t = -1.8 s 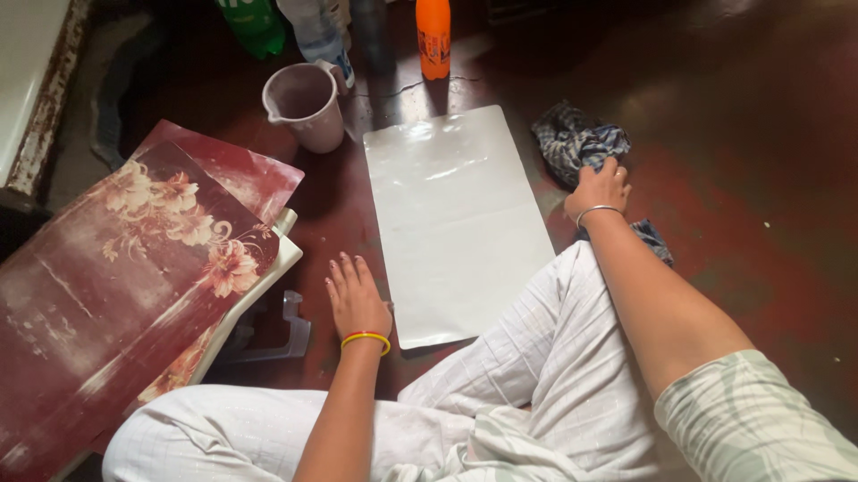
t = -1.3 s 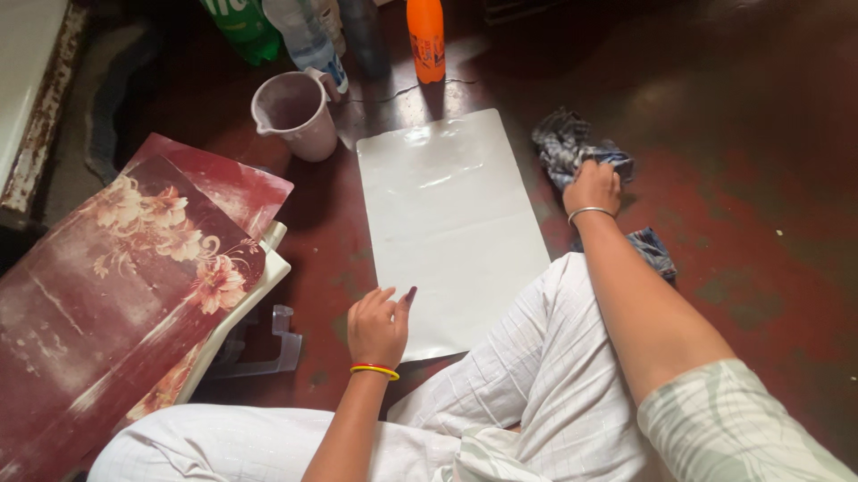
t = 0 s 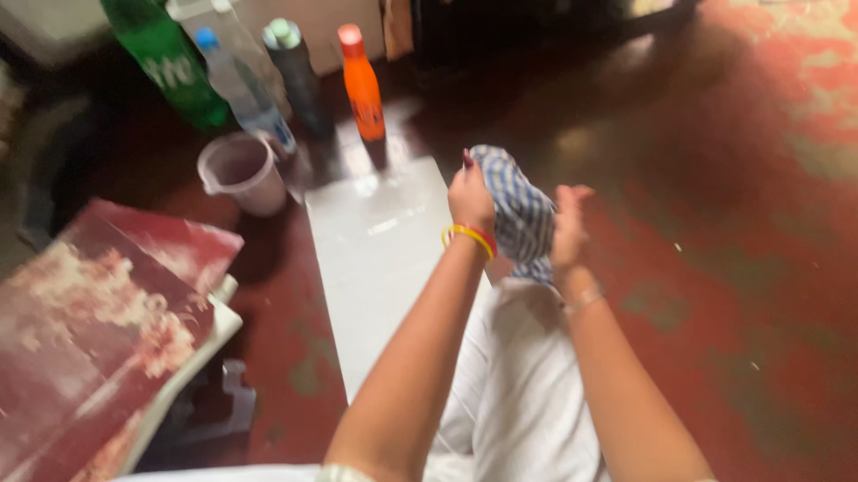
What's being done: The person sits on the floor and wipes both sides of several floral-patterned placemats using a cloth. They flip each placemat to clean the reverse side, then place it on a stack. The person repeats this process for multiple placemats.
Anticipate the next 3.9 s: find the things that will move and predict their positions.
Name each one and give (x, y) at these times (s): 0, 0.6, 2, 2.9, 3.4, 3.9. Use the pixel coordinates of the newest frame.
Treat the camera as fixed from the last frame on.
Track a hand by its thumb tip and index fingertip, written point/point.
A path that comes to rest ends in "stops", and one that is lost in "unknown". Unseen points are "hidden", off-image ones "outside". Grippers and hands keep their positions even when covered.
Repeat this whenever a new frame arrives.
red floral placemat with white back: (386, 265) (386, 265) (376, 289) (367, 289) (360, 277) (372, 274)
blue checkered cloth: (516, 208) (553, 216) (460, 266) (371, 379) (315, 307) (295, 245)
left hand: (469, 156)/(486, 168) (511, 183)/(504, 196) (415, 374)/(337, 330) (368, 406)/(314, 334) (378, 402)/(315, 333) (380, 407)/(318, 339)
right hand: (568, 187)/(571, 176) (555, 200)/(575, 210) (461, 239)/(455, 229) (394, 379)/(363, 385) (334, 314)/(309, 313) (299, 252)/(288, 242)

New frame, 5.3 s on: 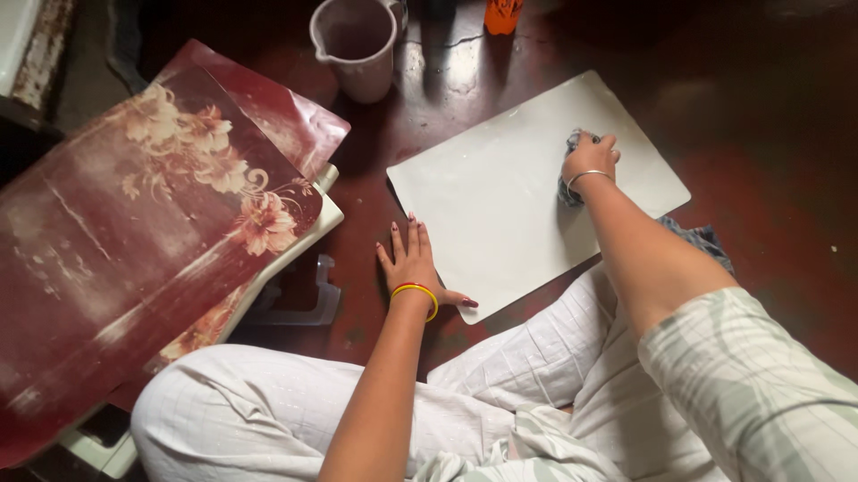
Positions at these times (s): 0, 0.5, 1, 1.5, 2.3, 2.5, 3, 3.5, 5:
red floral placemat with white back: (536, 195) (544, 191) (547, 185) (527, 197) (527, 182) (524, 188) (516, 199) (510, 191) (517, 201)
blue checkered cloth: (576, 167) (419, 178) (524, 120) (525, 145) (548, 202) (605, 181) (470, 222) (569, 178) (580, 113)
left hand: (471, 312)/(416, 221) (442, 258)/(404, 178) (455, 261)/(401, 180) (449, 266)/(392, 184) (458, 318)/(409, 222) (457, 319)/(407, 224) (458, 312)/(421, 216) (452, 320)/(415, 222) (503, 272)/(462, 181)
right hand: (576, 156)/(575, 127) (416, 207)/(405, 176) (523, 140)/(518, 114) (527, 162)/(510, 136) (544, 253)/(535, 196) (590, 210)/(599, 166) (460, 268)/(445, 228) (551, 205)/(544, 162) (562, 131)/(561, 94)

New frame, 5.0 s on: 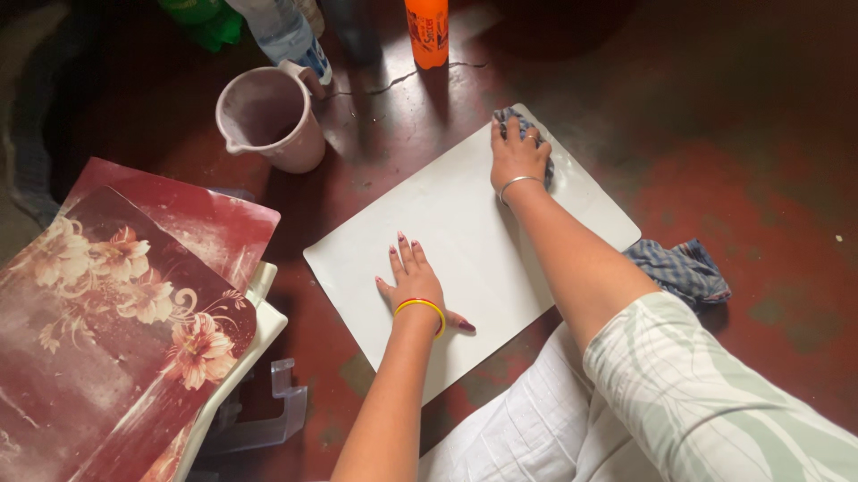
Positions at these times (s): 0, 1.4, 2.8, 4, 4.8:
red floral placemat with white back: (472, 252) (447, 249) (464, 261) (445, 277) (468, 247)
blue checkered cloth: (520, 138) (590, 209) (520, 288) (587, 249) (398, 391)
left hand: (473, 334)/(410, 241) (490, 343)/(432, 264) (391, 422)/(351, 323) (380, 439)/(331, 335) (361, 354)/(343, 316)
right hand: (506, 160)/(497, 122) (568, 235)/(582, 187) (520, 285)/(510, 254) (590, 239)/(581, 233) (422, 403)/(390, 412)

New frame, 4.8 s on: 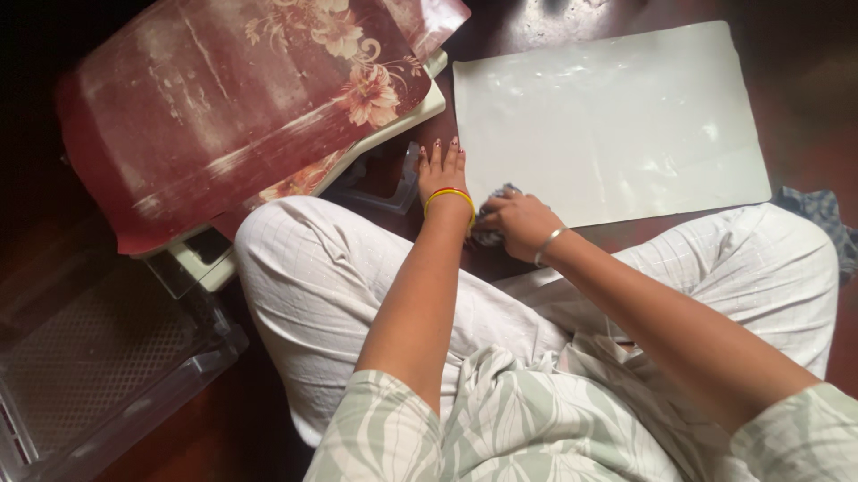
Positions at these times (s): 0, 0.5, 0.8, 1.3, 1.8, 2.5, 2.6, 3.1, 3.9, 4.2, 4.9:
red floral placemat with white back: (607, 130) (590, 140) (597, 135) (601, 130) (599, 137) (596, 129) (597, 129) (593, 135) (601, 130) (595, 135) (601, 131)
blue checkered cloth: (493, 217) (579, 212) (632, 156) (479, 213) (595, 188) (540, 145) (488, 169) (611, 165) (576, 200) (677, 142) (482, 148)
left hand: (461, 187)/(460, 148) (451, 216)/(449, 146) (457, 244)/(454, 151) (454, 191)/(458, 138) (470, 245)/(458, 145) (463, 238)/(453, 143) (459, 231)/(451, 146) (468, 245)/(454, 143) (474, 230)/(458, 131) (471, 225)/(456, 130) (467, 211)/(456, 130)
right hand: (509, 234)/(477, 231) (571, 203)/(556, 182) (639, 146)/(638, 122) (486, 219)/(468, 206) (595, 178)/(586, 154) (547, 146)/(545, 124) (499, 177)/(485, 159) (611, 160)/(603, 139) (570, 197)/(559, 170) (678, 134)/(691, 118) (493, 157)/(474, 138)

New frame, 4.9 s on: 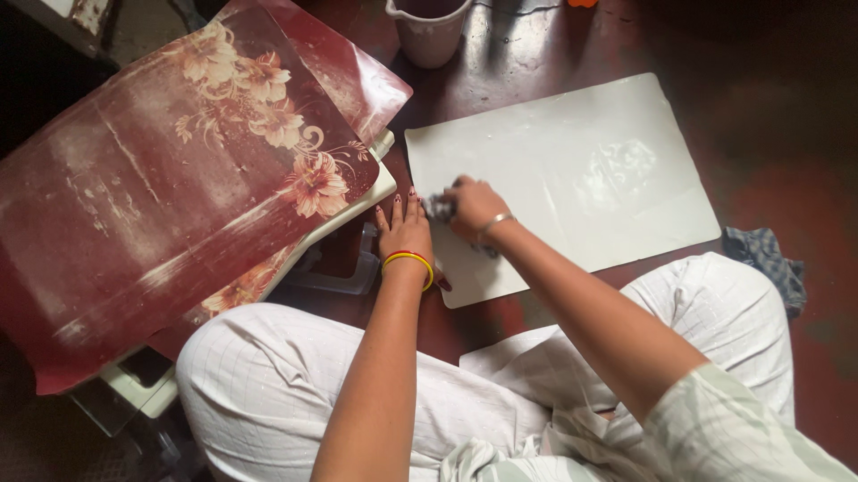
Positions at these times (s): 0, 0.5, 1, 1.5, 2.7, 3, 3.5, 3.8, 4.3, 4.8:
red floral placemat with white back: (559, 187) (568, 192) (579, 194) (586, 189) (670, 176) (702, 132) (598, 158) (549, 127) (530, 173) (576, 194)
blue checkered cloth: (445, 212) (489, 323) (528, 307) (538, 300) (680, 210) (784, 106) (706, 113) (671, 161) (619, 216) (617, 231)
left hand: (436, 276)/(417, 195) (449, 295)/(422, 193) (472, 240)/(429, 228) (469, 234)/(453, 234) (526, 121)/(520, 103) (518, 145)/(514, 144) (496, 174)/(498, 168) (449, 174)/(449, 183) (433, 198)/(433, 205) (460, 206)/(460, 207)
right hand: (457, 219)/(436, 202) (518, 323)/(483, 323) (539, 316)/(516, 298) (544, 306)/(527, 282) (693, 229)/(701, 200) (807, 114)/(799, 77) (724, 99)/(712, 57) (688, 148)/(688, 131) (634, 198)/(613, 197) (621, 225)/(647, 202)

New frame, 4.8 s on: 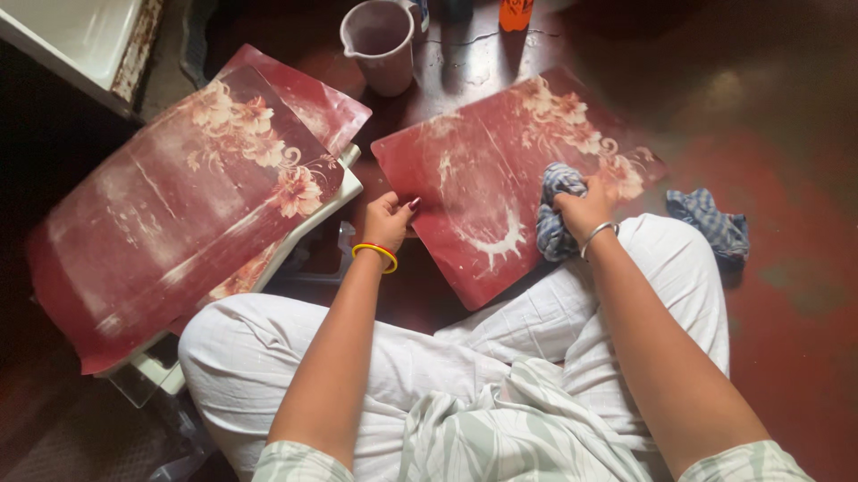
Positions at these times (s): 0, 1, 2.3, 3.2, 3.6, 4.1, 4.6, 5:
red floral placemat with white back: (512, 181) (512, 201) (507, 216) (509, 210) (523, 207) (453, 238) (376, 299) (373, 307)
blue checkered cloth: (558, 210) (419, 216) (494, 222) (396, 213) (496, 197) (456, 199) (384, 330) (420, 250)
left hand: (414, 204)/(415, 205) (397, 220)/(399, 225) (401, 231)/(380, 211) (393, 225)/(386, 206) (427, 222)/(409, 212) (330, 232)/(323, 207) (231, 324)/(219, 295) (243, 325)/(223, 292)
right hand: (558, 204)/(580, 181) (439, 224)/(415, 205) (488, 207)/(498, 188) (398, 206)/(394, 192) (499, 180)/(492, 181) (450, 176)/(443, 157) (387, 329)/(362, 301) (412, 246)/(399, 206)

